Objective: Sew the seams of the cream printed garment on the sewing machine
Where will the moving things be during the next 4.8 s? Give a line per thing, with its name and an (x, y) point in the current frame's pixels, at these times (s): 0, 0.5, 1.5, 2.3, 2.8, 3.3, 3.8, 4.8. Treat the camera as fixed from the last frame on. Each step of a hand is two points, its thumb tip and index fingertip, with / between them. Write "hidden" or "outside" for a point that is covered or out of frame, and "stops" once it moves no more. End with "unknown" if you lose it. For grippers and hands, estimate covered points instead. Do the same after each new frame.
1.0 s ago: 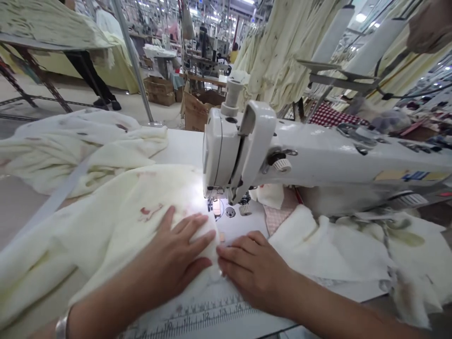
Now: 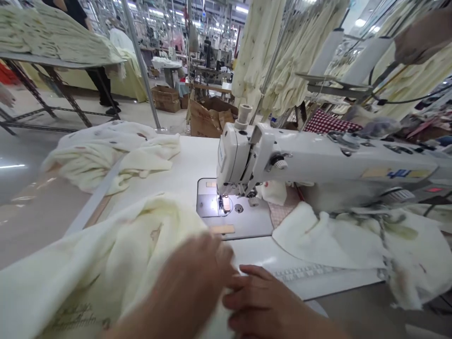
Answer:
cream printed garment: (127, 268) (106, 289) (144, 312) (134, 266) (141, 246) (144, 247) (146, 247) (145, 235)
left hand: (217, 254)/(216, 239) (203, 301)/(201, 313) (197, 212)/(190, 222) (215, 248)/(220, 232) (221, 234)/(223, 215) (224, 247)/(224, 242) (225, 248)/(227, 241) (221, 228)/(222, 214)
right hand: (239, 333)/(231, 323) outside unknown

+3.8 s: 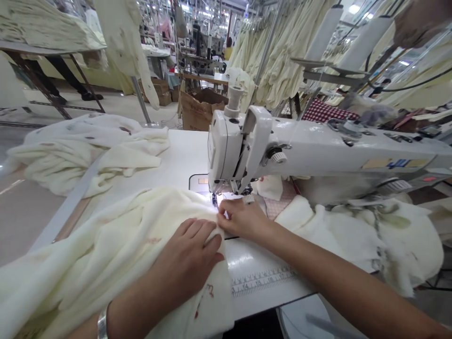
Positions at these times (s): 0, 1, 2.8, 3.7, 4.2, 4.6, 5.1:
cream printed garment: (131, 254) (128, 242) (129, 195) (127, 212) (130, 217) (129, 219) (125, 197)
left hand: (220, 250)/(222, 241) (215, 228)/(215, 212) (204, 177)/(206, 182) (203, 196)/(204, 199) (207, 233)/(209, 215) (203, 235)/(209, 216) (202, 217)/(208, 200)
right hand: (222, 214)/(223, 215) (234, 201)/(236, 201) (230, 215)/(222, 214) (224, 229)/(224, 235) (224, 229)/(224, 234) (223, 232)/(226, 237) (218, 216)/(223, 223)

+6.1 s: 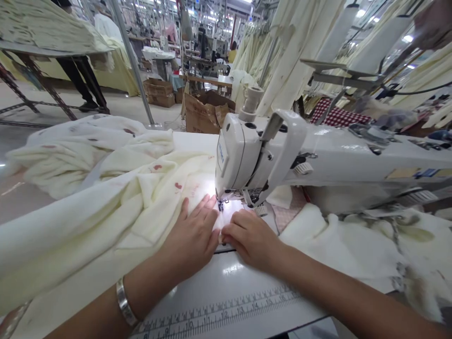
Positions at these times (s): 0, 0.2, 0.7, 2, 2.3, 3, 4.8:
cream printed garment: (138, 212) (138, 213) (146, 216) (138, 242) (145, 250) (33, 271) (153, 321)
left hand: (215, 229)/(219, 221) (218, 227)/(218, 229) (222, 229)/(220, 238) (194, 245)/(201, 255) (216, 221)/(217, 224) (20, 150)/(45, 140) (175, 268)/(173, 236)
right hand: (228, 233)/(226, 239) (228, 234)/(226, 238) (242, 207)/(233, 213) (225, 262)/(216, 251) (227, 257)/(218, 247) (230, 244)/(217, 239) unknown

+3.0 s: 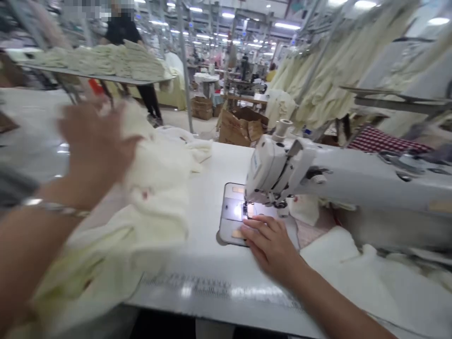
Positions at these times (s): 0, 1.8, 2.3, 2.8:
cream printed garment: (145, 212) (187, 278) (198, 281) (214, 273)
left hand: (155, 148)/(158, 143) (205, 245)/(207, 222) (240, 267)/(237, 236) (245, 239)/(244, 217)
right hand: (251, 239)/(241, 232) outside unknown

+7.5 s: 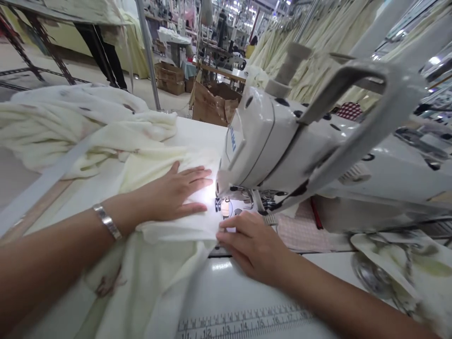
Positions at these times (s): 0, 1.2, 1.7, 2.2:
cream printed garment: (148, 240) outside hidden hidden
right hand: (229, 240)/(218, 237) outside unknown

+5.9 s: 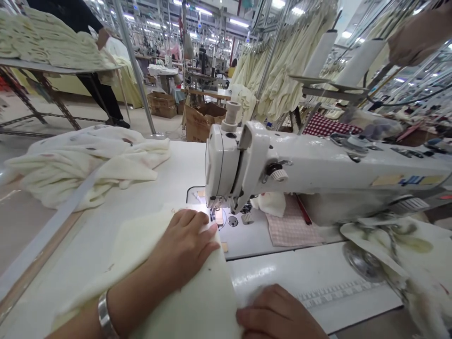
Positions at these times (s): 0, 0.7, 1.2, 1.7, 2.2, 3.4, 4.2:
cream printed garment: (166, 278) (147, 286) (145, 236) (144, 220) (109, 333) outside (115, 311)
left hand: (214, 237)/(215, 227) (229, 337)/(232, 313) (211, 254)/(213, 249) (205, 213)/(204, 220) (205, 311)/(207, 307) (151, 168)/(147, 165) (142, 277)/(141, 290)
right hand: (247, 327)/(241, 327) (242, 318)/(232, 314) (220, 251)/(215, 245) (219, 237)/(212, 232) outside outside/(222, 315) (201, 307)/(207, 311)

